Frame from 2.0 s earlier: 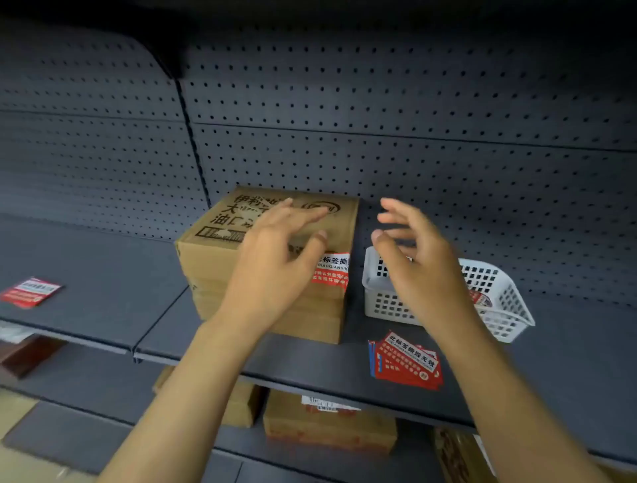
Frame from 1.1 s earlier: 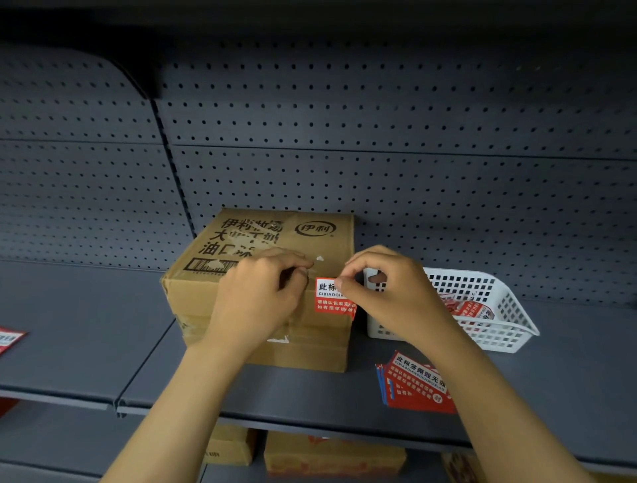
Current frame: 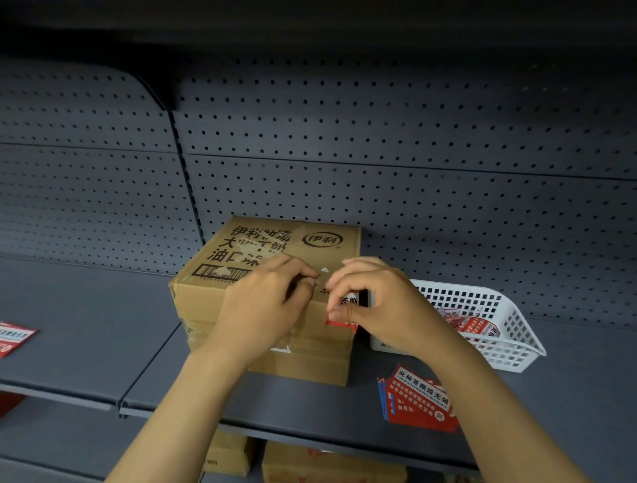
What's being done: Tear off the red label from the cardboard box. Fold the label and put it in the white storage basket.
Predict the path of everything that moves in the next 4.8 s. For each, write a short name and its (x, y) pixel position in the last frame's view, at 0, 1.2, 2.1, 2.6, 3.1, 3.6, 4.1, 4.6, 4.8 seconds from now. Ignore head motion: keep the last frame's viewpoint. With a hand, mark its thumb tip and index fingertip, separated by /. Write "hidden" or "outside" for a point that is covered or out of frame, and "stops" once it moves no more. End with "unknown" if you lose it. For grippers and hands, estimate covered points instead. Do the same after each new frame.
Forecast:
small folded red and white label: (342, 311) (425, 247) (432, 249) (434, 246) (437, 271) (461, 279) (440, 314) stops
left hand: (310, 276)/(317, 273) (330, 266)/(333, 250) (419, 245)/(418, 240) (419, 244)/(421, 237) (457, 257)/(459, 250) (424, 252)/(433, 231) (433, 300)/(461, 283) (406, 353)/(425, 338) (391, 377)/(411, 363)
right hand: (326, 317)/(327, 315) (447, 245)/(436, 240) (440, 270)/(459, 205) (428, 254)/(417, 249) (440, 271)/(442, 268) (468, 276)/(476, 263) (457, 291)/(450, 285) (422, 379)/(432, 366) (412, 407)/(425, 376)

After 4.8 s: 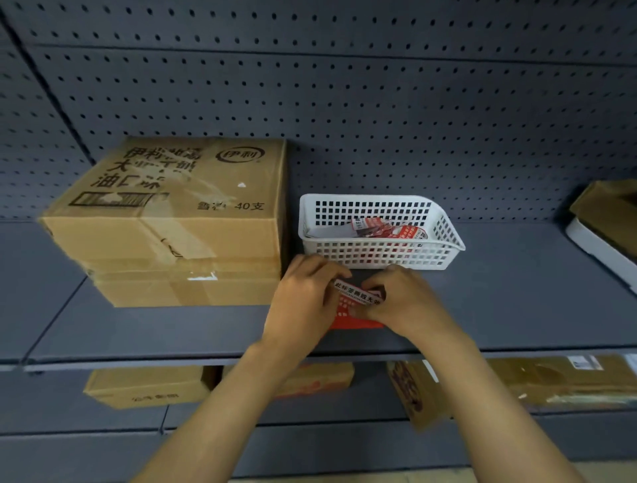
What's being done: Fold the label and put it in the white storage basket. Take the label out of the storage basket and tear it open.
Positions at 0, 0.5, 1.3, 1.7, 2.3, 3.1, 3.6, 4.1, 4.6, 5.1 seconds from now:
red and white sticker label: (356, 298) (363, 287) (411, 78) (363, 89) (368, 143) (348, 113) (349, 124) (387, 114) (483, 133) (537, 154)
white backing paper: hidden hidden hidden hidden hidden hidden hidden (348, 134) (353, 137) (379, 226)
left hand: (323, 290)/(342, 274) (341, 288)/(340, 247) (378, 111)/(388, 112) (352, 116)/(376, 108) (371, 120)/(370, 125) (379, 136)/(377, 127) (366, 139)/(368, 142) (321, 113)/(319, 116) (307, 101)/(310, 103) (366, 180)/(371, 172)
right hand: (344, 314)/(358, 286) (370, 274)/(364, 271) (387, 120)/(386, 108) (377, 127)/(370, 102) (383, 123)/(378, 115) (384, 125)/(373, 115) (376, 134)/(361, 132) (415, 122)/(404, 116) (537, 131)/(528, 129) (569, 147)/(570, 145)

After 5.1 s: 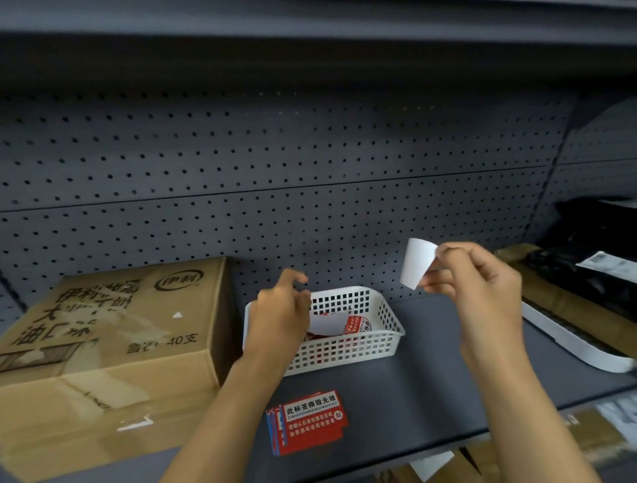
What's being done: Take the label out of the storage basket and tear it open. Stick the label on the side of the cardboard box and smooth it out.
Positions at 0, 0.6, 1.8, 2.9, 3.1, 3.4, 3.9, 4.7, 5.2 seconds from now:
red and white sticker label: (418, 263) (322, 269) (62, 417) (123, 418) (120, 418) (123, 418) (118, 419) (103, 425) (106, 423)
left hand: (299, 288)/(304, 279) (321, 274)/(324, 252) outside/(1, 419) (51, 431)/(41, 443) (40, 431)/(43, 437) (86, 440)/(66, 431) (79, 428)/(5, 431) (79, 410)/outside (88, 432)/outside
right hand: (439, 254)/(433, 259) (332, 264)/(320, 267) (90, 408)/(103, 410) (127, 407)/(149, 407) (124, 408)/(147, 410) (124, 408)/(149, 407) (124, 408)/(149, 408) (81, 418)/(137, 454) (99, 423)/(158, 447)

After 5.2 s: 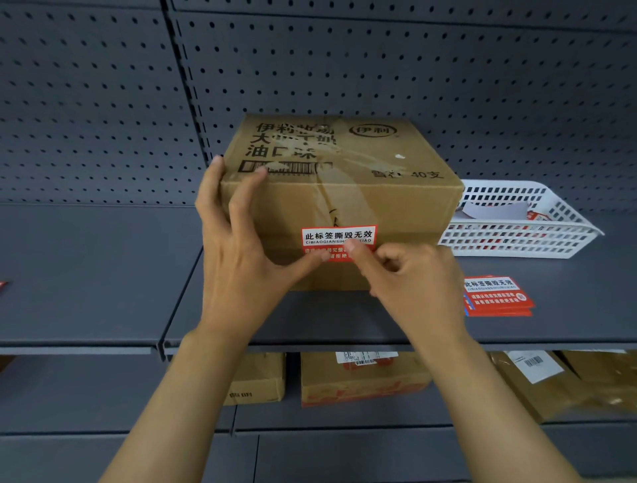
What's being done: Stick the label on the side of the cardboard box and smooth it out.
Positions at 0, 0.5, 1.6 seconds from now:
right hand: (351, 236)/(377, 278) (348, 250)/(388, 288) (333, 260)/(370, 287)

